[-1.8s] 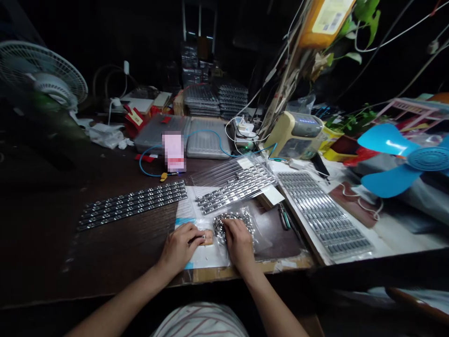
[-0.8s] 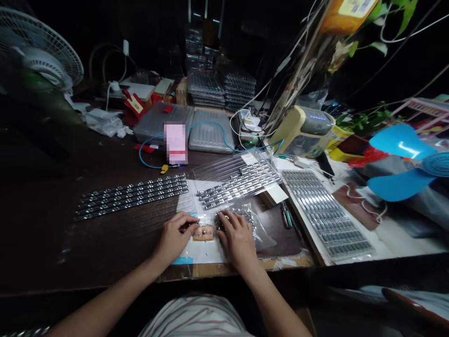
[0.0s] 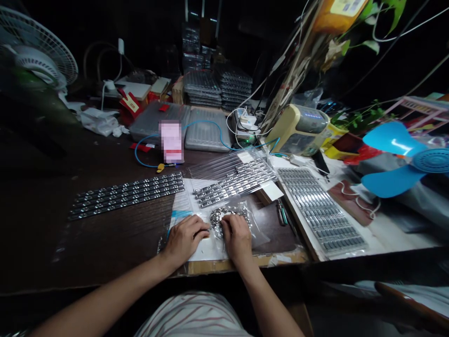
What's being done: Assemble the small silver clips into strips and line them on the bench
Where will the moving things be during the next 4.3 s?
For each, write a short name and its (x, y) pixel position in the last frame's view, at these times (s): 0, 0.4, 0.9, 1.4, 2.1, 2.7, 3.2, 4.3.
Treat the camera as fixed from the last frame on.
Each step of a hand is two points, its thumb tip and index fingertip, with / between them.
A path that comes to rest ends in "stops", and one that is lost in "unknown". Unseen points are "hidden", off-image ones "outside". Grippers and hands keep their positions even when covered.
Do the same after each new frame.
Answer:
small silver clip: (208, 230) (191, 214) (141, 207) (139, 208) (135, 210) stops
small silver clip: hidden hidden hidden (198, 190) (192, 212) (200, 230) (198, 226) (209, 230)
left hand: (207, 230)/(210, 229) (195, 213)/(199, 211) (149, 203)/(152, 200) (198, 187)/(196, 188) (191, 211)/(196, 209) (199, 230)/(201, 228) (194, 224)/(198, 223) (207, 229)/(211, 227)
right hand: (224, 220)/(222, 221) (225, 221)/(219, 219) (196, 230)/(197, 231) (198, 230)/(196, 228) (220, 220)/(219, 220) (223, 220)/(218, 219) (203, 228)/(205, 229) (224, 219)/(220, 217)

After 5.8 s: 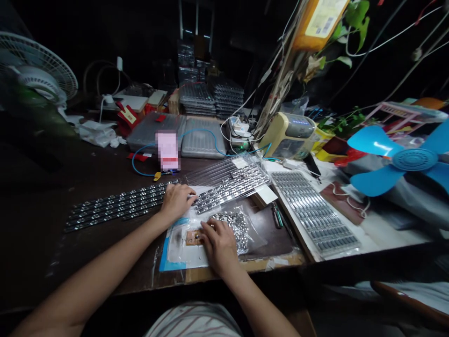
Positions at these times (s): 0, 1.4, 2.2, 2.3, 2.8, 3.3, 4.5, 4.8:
small silver clip: (196, 198) (197, 235) (192, 227) (198, 228) (204, 237) (201, 230) (147, 210) (147, 210)
small silver clip: hidden hidden hidden hidden hidden hidden (182, 201) (188, 229)
left hand: (195, 196)/(194, 196) (196, 235)/(199, 235) (194, 227)/(198, 226) (198, 228)/(202, 226) (204, 235)/(207, 235) (198, 227)/(202, 225) (181, 202)/(187, 198) (190, 229)/(193, 226)
right hand: (205, 233)/(202, 224) (219, 227)/(214, 226) (215, 228)/(213, 224) (217, 225)/(215, 227) (222, 224)/(219, 227) (220, 228)/(214, 226) (216, 231)/(213, 219) (215, 226)/(213, 224)

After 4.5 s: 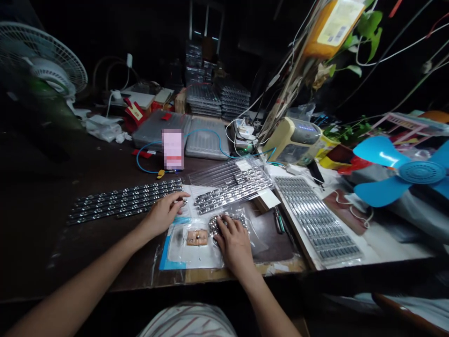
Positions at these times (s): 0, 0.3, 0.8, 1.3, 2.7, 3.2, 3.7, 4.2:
small silver clip: (184, 200) (189, 229) (197, 236) (196, 233) (207, 237) (167, 203) hidden hidden
left hand: (184, 202)/(190, 198) (191, 229)/(195, 227) (198, 237)/(201, 235) (195, 232)/(198, 232) (206, 237)/(208, 238) (174, 201)/(174, 201) (174, 182)/(177, 179) (171, 159)/(175, 150)
right hand: (217, 232)/(215, 220) (216, 228)/(214, 226) (221, 226)/(216, 225) (210, 231)/(209, 232) (225, 227)/(219, 225) (206, 234)/(204, 235) (196, 236)/(194, 235) (197, 236)/(195, 235)

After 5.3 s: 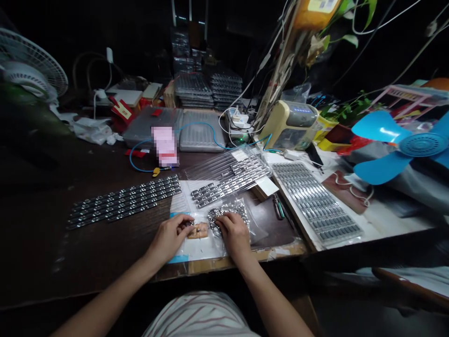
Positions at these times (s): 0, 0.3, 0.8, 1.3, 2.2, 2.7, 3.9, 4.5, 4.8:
small silver clip: (189, 224) (197, 229) (197, 229) (193, 225) (205, 228) (201, 223) (154, 204) stops
small silver clip: hidden hidden hidden hidden hidden hidden (188, 201) (197, 228) (198, 229)
left hand: (192, 225)/(195, 222) (196, 229)/(199, 227) (197, 230)/(200, 229) (192, 224)/(195, 223) (205, 229)/(208, 228) (198, 220)/(201, 219) (187, 201)/(193, 199) (196, 229)/(200, 227) (198, 230)/(199, 229)
right hand: (218, 219)/(216, 220) (223, 219)/(218, 218) (221, 219)/(215, 216) (196, 229)/(193, 226) (223, 221)/(219, 221) (216, 222)/(212, 221) (219, 221)/(217, 220) stops

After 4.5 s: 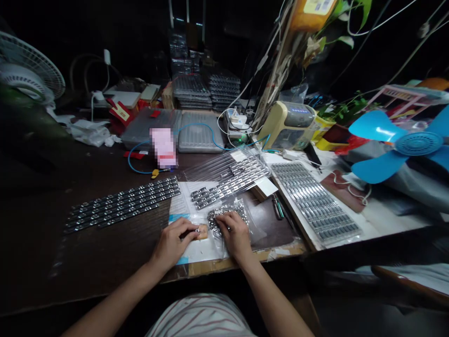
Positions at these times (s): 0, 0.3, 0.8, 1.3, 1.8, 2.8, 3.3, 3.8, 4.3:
small silver clip: (196, 229) (198, 230) (198, 230) (192, 226) (192, 221) (206, 229) (153, 205) hidden hidden
small silver clip: hidden hidden hidden hidden hidden hidden hidden (193, 193) (185, 225)
left hand: (196, 231)/(200, 229) (198, 231)/(199, 231) (198, 231)/(199, 231) (190, 224)/(192, 223) (193, 220)/(195, 219) (201, 225)/(205, 224) (161, 201)/(161, 201) (194, 191)/(194, 192) (187, 226)/(187, 223)
right hand: (220, 219)/(215, 218) (220, 219)/(215, 219) (210, 225)/(210, 226) (194, 231)/(195, 229) (216, 222)/(213, 222) (221, 221)/(214, 220) (196, 232)/(195, 232) (222, 226)/(219, 214) (247, 215)/(244, 215)

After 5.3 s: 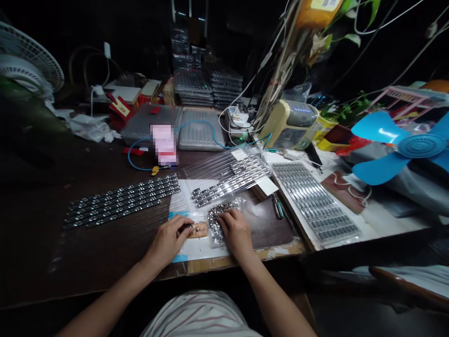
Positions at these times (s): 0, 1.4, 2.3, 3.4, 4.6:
small silver clip: (190, 227) (200, 227) (195, 220) (181, 204) hidden
left hand: (191, 226)/(194, 224) (198, 228)/(200, 230) (195, 219)/(198, 218) (187, 205)/(189, 203) (188, 211)/(194, 207)
right hand: (220, 217)/(219, 218) (206, 221)/(206, 221) (212, 219)/(210, 210) (215, 220)/(212, 220) (217, 220)/(216, 219)

